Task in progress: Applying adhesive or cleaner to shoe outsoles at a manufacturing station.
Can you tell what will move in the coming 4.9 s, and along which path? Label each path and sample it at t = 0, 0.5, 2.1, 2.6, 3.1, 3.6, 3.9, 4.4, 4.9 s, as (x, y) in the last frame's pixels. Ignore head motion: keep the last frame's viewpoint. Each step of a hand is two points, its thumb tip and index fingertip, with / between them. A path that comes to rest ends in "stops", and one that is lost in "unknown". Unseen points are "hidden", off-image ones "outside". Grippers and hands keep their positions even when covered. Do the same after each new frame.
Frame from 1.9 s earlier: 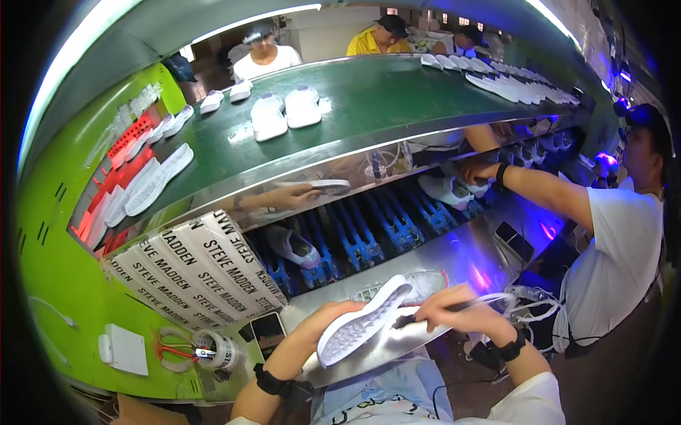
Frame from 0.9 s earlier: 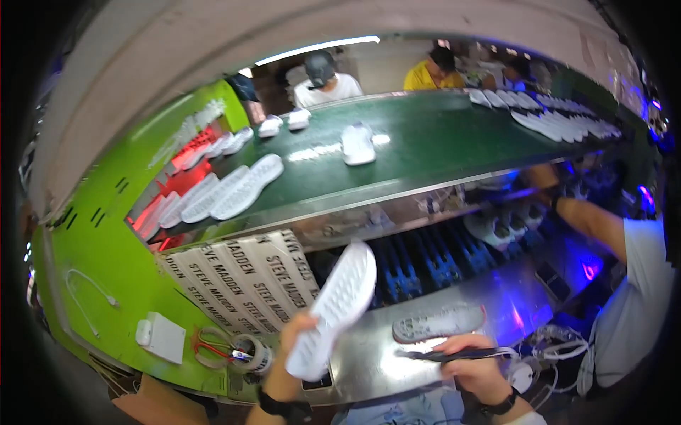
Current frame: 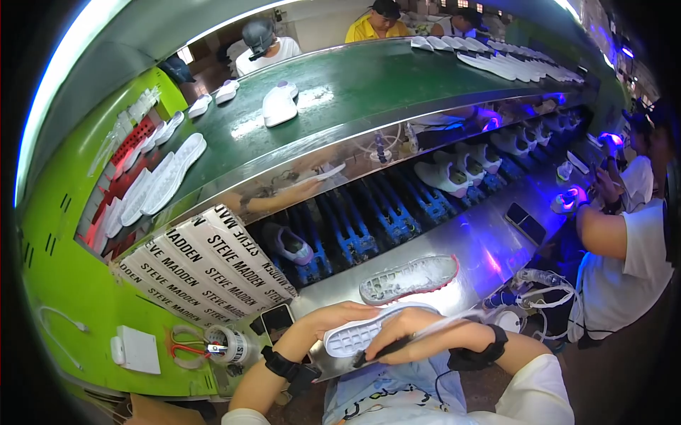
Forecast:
black applicator brush with hose: (392, 347) (400, 295) (466, 258) (468, 260) (395, 342) (410, 331) (441, 343) (401, 335) (429, 316)
white shoe outsole: (378, 328) (361, 307) (231, 154) (182, 155) stops
white shoe outsole: (280, 104) (280, 104) (280, 104) (271, 102) (375, 309) (398, 296) (395, 334) (379, 289) (400, 272)
left hand: (372, 311)/(384, 316) (339, 311)/(367, 296) (270, 168)/(301, 159) (257, 115)/(256, 114) (350, 318)/(372, 305) (364, 290)/(390, 288) (391, 304)/(401, 320) (357, 293)/(383, 272) (368, 275)/(405, 270)
right hand: (389, 359)/(374, 358) (382, 306)/(376, 291) (488, 251)/(468, 266) (471, 274)/(471, 255) (393, 340)/(385, 327) (406, 350)/(389, 345) (442, 352)/(428, 352) (397, 347)/(386, 333) (424, 327)/(415, 331)

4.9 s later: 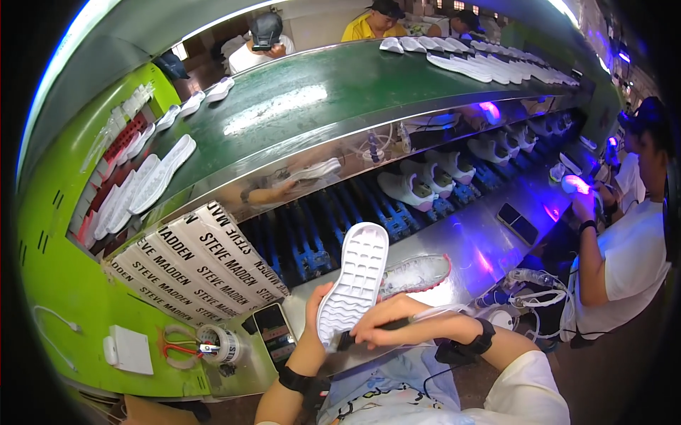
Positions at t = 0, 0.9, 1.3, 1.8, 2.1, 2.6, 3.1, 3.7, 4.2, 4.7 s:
black applicator brush with hose: (378, 329) (455, 284) (481, 278) (432, 277) (439, 278) stops
white shoe outsole: (354, 285) (230, 168) (178, 158) (150, 175) stops
left hand: (328, 286)/(365, 281) (268, 190)/(294, 178) (203, 163)/(204, 166) (287, 334)/(286, 321) (290, 336)/(290, 324) (280, 354)/(275, 341) (292, 335)/(293, 323) (279, 354)/(274, 341) (292, 352)/(284, 336) (295, 351)/(285, 336)
right hand: (371, 340)/(365, 342) (474, 276)/(448, 284) (515, 265)/(490, 275) (462, 277)/(441, 276) stops

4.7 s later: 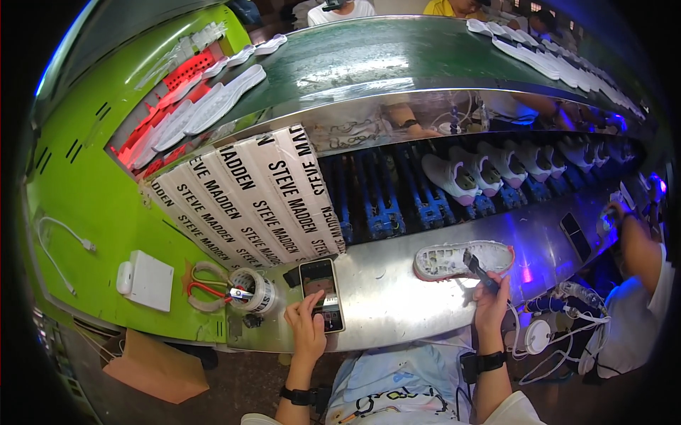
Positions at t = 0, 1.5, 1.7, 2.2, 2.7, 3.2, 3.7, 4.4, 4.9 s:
black applicator brush with hose: (482, 274) (478, 277) (476, 278) (469, 274) (467, 278) (483, 274) (493, 276) stops
left hand: (322, 314)/(315, 296) (85, 378)/(72, 258) (70, 358)/(64, 98) unknown
right hand: (509, 278)/(489, 273) (504, 277)/(484, 276) (496, 277)/(477, 277) (492, 274)/(471, 271) (490, 280)/(469, 276) (501, 275)/(485, 274) (520, 278)/(500, 277) stops

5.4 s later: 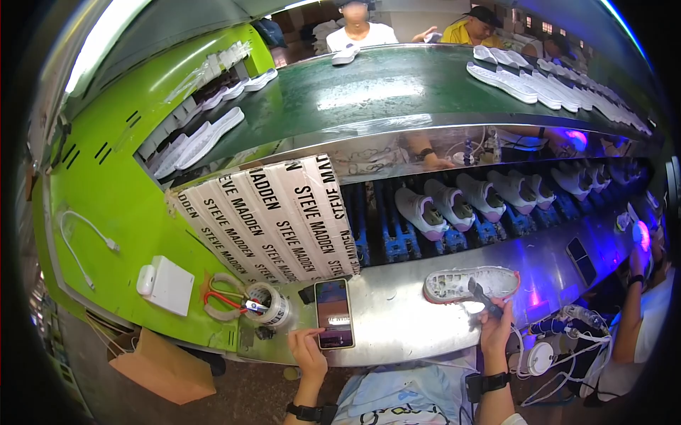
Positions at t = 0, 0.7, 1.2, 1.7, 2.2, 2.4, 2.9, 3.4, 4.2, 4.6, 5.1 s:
left hand: (313, 336)/(323, 331) (321, 341)/(326, 334) (306, 342)/(313, 332) (310, 331)/(317, 320) (317, 324)/(316, 313) (321, 325)/(321, 315) (300, 321)/(300, 324) (301, 320)/(303, 324) (300, 321)/(301, 322) (305, 322)/(307, 321) (306, 323)/(307, 324)

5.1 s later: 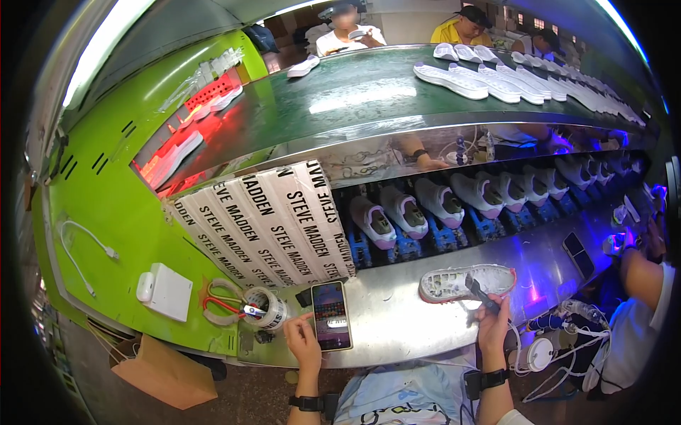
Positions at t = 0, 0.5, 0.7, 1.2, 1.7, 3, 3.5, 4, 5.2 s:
left hand: (304, 323)/(306, 324) (314, 323)/(311, 309) (315, 324)/(312, 309) (309, 324)/(308, 311) (311, 325)/(314, 313) (299, 328)/(312, 330) (299, 325)/(302, 326) (302, 324)/(311, 321) (303, 326)/(314, 325)

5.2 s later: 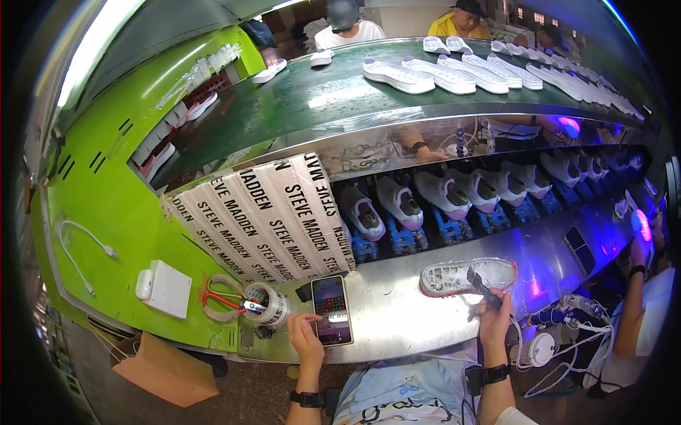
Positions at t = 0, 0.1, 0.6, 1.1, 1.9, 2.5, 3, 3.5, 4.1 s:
black applicator brush with hose: hidden hidden hidden (484, 291) (485, 292) (483, 290) (483, 295) (472, 344) (437, 346)
white shoe outsole: (399, 76) (399, 76) (399, 76) (399, 76) (399, 76) (399, 76) (366, 83) (385, 294) (400, 305)
left hand: (305, 320)/(316, 318) (303, 319)/(314, 319) (303, 318)/(313, 316) (305, 318)/(316, 314) (309, 317)/(312, 310) (256, 287)/(271, 281) (361, 84)/(347, 89) (353, 302)/(390, 292) (375, 304)/(407, 297)

